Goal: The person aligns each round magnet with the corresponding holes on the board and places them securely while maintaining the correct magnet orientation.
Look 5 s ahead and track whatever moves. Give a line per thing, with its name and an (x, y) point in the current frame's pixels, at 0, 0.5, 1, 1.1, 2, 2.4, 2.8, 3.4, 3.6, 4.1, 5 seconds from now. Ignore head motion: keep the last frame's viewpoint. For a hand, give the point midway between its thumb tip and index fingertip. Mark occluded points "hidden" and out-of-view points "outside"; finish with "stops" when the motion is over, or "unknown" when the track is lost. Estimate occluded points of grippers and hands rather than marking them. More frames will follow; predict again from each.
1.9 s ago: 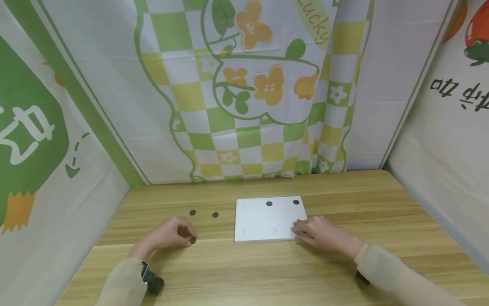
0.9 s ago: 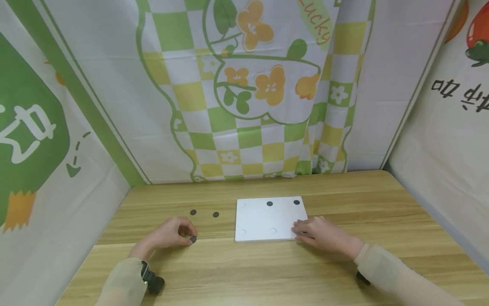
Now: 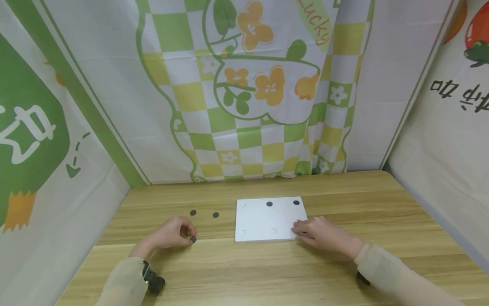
round black magnet: (193, 239) (194, 238) (196, 234) (197, 233) (213, 229) (224, 227) (231, 225) (238, 224) (241, 224) (247, 223) (256, 223)
left hand: (187, 237) (187, 236) (190, 233) (191, 233) (207, 229) (217, 227) (224, 225) (231, 224) (233, 223) (238, 223) (248, 222)

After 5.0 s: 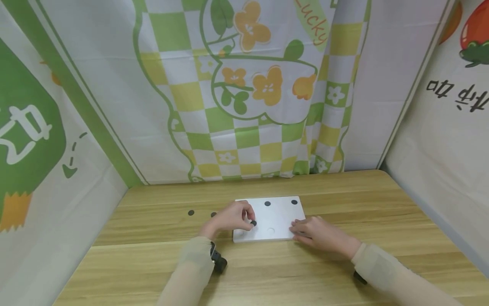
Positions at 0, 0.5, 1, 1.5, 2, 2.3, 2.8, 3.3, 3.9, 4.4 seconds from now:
round black magnet: (254, 223) (260, 223) (264, 224) (269, 225) (272, 228) stops
left hand: (246, 222) (251, 221) (255, 223) (260, 223) (263, 226) stops

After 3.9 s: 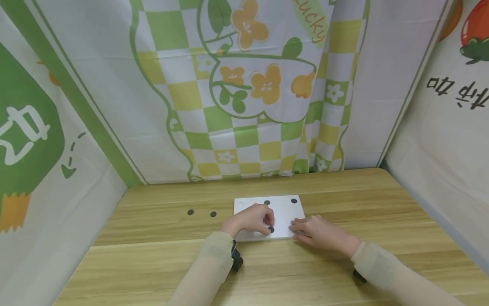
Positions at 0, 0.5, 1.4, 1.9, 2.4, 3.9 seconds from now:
left hand: (263, 227) (261, 228) (246, 220) (235, 216) (226, 214) (211, 212)

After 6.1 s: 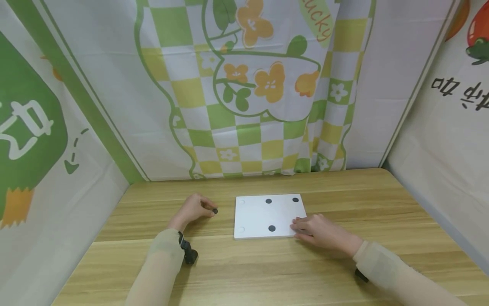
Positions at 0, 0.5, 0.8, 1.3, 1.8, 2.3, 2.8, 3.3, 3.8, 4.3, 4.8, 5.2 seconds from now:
round black magnet: (215, 211) (215, 211) (216, 210) (216, 211) (216, 210) (216, 210) (219, 210) (223, 210) (227, 212) (232, 214) (237, 217) (239, 219)
left hand: (210, 210) (210, 210) (210, 210) (210, 211) (210, 211) (210, 211) (213, 210) (218, 212) (221, 213) (225, 215) (229, 217) (231, 219)

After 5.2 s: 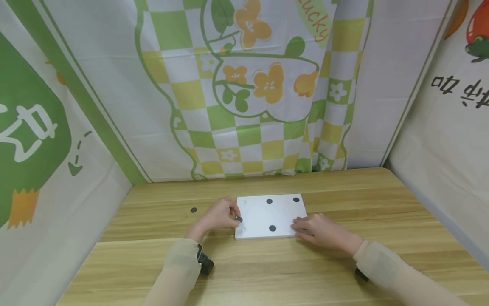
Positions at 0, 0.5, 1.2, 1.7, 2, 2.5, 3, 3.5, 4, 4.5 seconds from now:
round black magnet: (240, 219) (241, 223) (242, 227) stops

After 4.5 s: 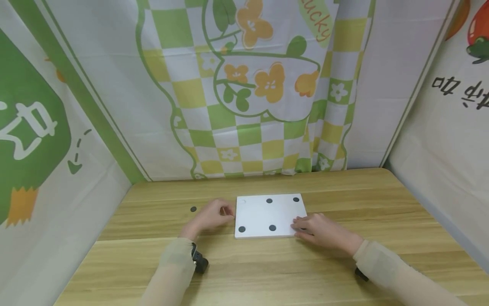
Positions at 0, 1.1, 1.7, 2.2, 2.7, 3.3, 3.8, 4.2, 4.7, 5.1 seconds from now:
left hand: (227, 216) (208, 210) (200, 207) (195, 205) (192, 206) stops

